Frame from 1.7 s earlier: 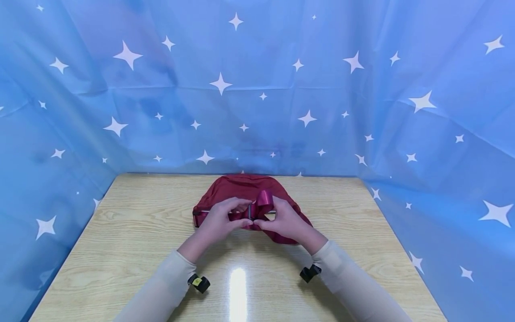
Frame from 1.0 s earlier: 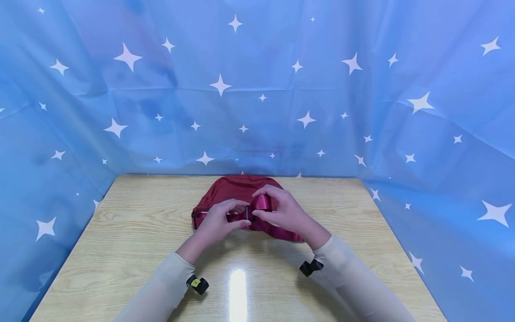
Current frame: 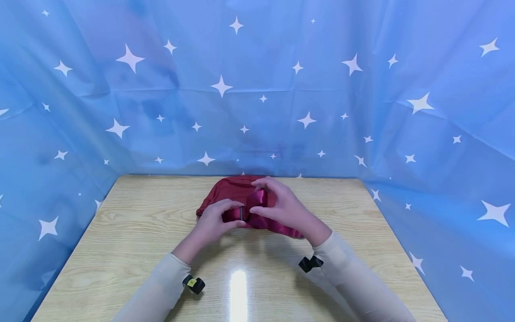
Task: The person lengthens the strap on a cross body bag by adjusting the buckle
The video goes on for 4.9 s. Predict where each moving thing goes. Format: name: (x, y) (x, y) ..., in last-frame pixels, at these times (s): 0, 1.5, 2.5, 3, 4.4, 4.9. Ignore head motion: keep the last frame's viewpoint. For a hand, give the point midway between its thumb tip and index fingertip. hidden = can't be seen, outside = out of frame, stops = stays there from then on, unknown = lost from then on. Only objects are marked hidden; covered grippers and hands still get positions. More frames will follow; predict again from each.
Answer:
left hand: (251, 215) (248, 216) (246, 216) (244, 217) (240, 216) (239, 215)
right hand: (257, 200) (262, 195) (291, 224) (292, 224) (276, 226) (295, 227)

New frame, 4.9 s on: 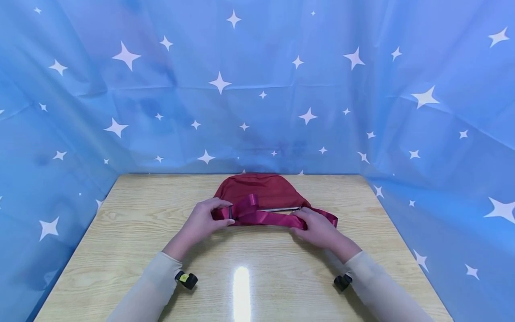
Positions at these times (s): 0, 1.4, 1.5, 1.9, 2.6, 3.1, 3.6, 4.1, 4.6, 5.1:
right hand: (296, 225) (289, 226) (293, 226) (297, 224) (268, 226) (284, 224) (288, 223) (259, 222) (262, 218) (277, 220)

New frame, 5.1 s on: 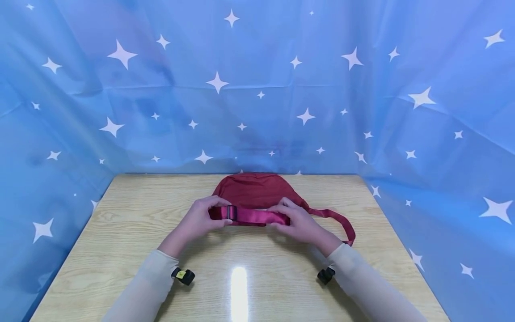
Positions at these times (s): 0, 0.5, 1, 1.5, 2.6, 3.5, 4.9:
right hand: (275, 220) (257, 216) (243, 215) stops

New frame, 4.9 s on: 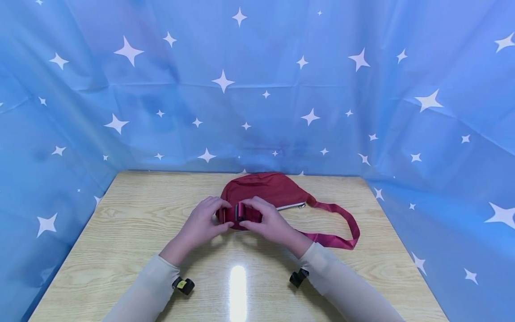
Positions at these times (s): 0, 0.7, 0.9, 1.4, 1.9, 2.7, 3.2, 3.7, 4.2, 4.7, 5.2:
right hand: (245, 215) (245, 216) (245, 217) (243, 215) (241, 217) (244, 213) (244, 220) (245, 217) (248, 211) (249, 210) (265, 214)

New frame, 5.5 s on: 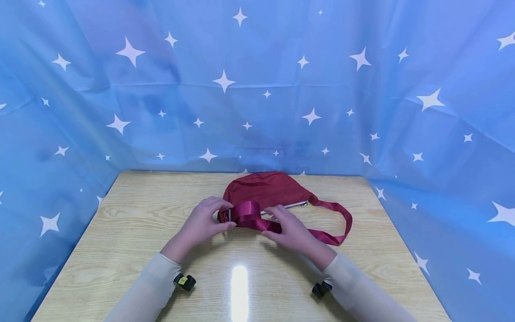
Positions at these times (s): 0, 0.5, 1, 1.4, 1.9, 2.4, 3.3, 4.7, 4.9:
right hand: (268, 222) (267, 230) (267, 230) (269, 228) (277, 230) (280, 226) (264, 222) (254, 223) (256, 222)

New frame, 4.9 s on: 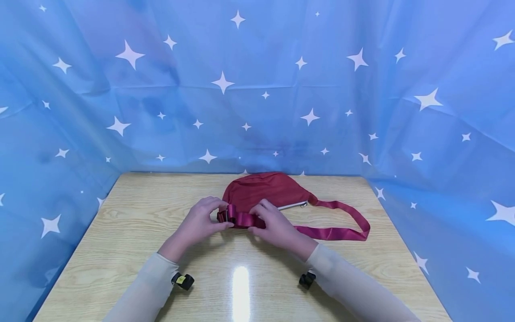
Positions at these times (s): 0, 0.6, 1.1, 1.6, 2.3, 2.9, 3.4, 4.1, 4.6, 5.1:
right hand: (255, 222) (263, 220) (272, 221) (272, 223) (249, 224) (257, 220) (266, 222) (242, 221) stops

